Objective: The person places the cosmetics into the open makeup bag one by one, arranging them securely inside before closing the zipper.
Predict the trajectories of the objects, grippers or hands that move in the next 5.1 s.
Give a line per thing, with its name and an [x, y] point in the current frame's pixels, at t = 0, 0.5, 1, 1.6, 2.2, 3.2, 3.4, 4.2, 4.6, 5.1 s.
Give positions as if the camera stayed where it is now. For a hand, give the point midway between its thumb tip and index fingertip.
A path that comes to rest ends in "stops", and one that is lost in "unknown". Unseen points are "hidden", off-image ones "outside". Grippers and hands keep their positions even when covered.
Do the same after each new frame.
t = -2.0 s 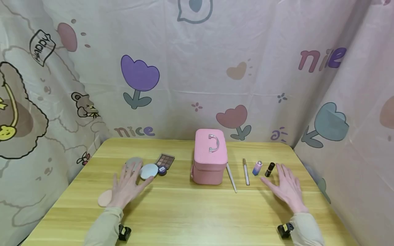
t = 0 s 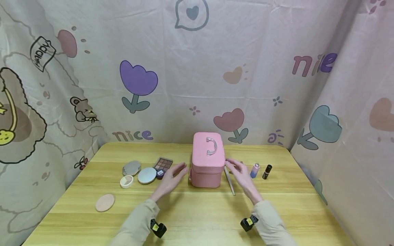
pink makeup case with silver handle: [207, 161] [207, 161] [206, 161] [205, 165] [203, 168] stops
left hand: [181, 167] [188, 165] [189, 166] [187, 171] [185, 176] [183, 178] [183, 178] [186, 175] [187, 171] [190, 169]
right hand: [224, 162] [220, 160] [220, 161] [218, 166] [216, 169] [217, 172] [217, 172] [220, 172] [222, 171] [218, 171]

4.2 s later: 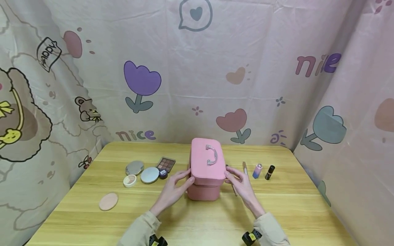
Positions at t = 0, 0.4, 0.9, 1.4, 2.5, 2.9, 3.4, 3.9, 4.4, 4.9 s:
left hand: [189, 175] [190, 171] [193, 168] [201, 165] [185, 173] [185, 175] [186, 175] [185, 176] [183, 175] [162, 166]
right hand: [222, 172] [225, 171] [221, 171] [219, 171] [235, 167] [241, 161] [244, 159] [247, 158] stops

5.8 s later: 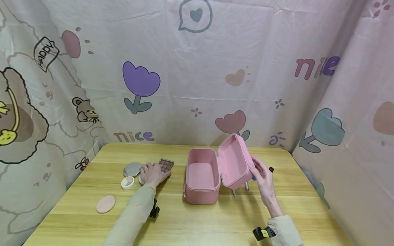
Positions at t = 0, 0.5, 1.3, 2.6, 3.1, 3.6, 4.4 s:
eyeshadow palette: [166, 165] [167, 163] [172, 158] [203, 154] [206, 158] [207, 159] [199, 172]
left hand: [158, 173] [159, 168] [165, 161] [195, 155] [197, 159] stops

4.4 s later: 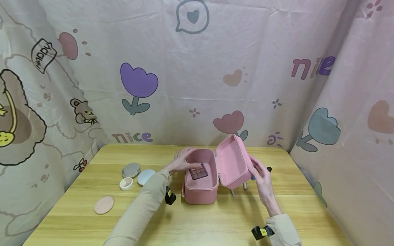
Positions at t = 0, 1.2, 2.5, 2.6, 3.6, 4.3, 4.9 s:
round pale blue-white compact: [146, 178] [146, 178] [146, 178] [146, 178] [147, 178] [146, 175] [151, 169]
left hand: [194, 158] [162, 162] [141, 176] [141, 177] [142, 179] [142, 175] [148, 169]

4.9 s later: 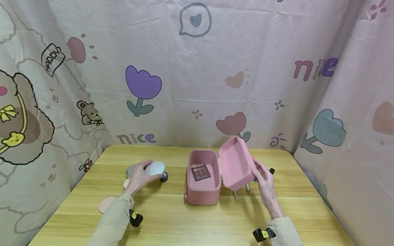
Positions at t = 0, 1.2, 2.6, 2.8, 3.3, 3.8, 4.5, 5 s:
round pale blue-white compact: [155, 169] [179, 158] [198, 158] [199, 158] [201, 160] [199, 172] stops
left hand: [152, 169] [176, 159] [196, 159] [197, 160] [199, 160] [199, 160] [194, 156] [179, 157]

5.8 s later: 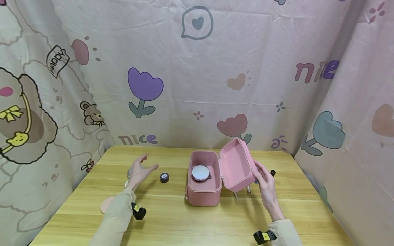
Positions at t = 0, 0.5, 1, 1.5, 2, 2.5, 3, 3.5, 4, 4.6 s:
round silver mirrored compact: [132, 172] [132, 172] [132, 172] [136, 171] [137, 170] [137, 170] [140, 168] [146, 166] [156, 164] [173, 162]
left hand: [147, 161] [135, 167] [131, 170] [130, 174] [130, 174] [131, 173] [133, 170] [141, 168] [151, 166] [168, 163]

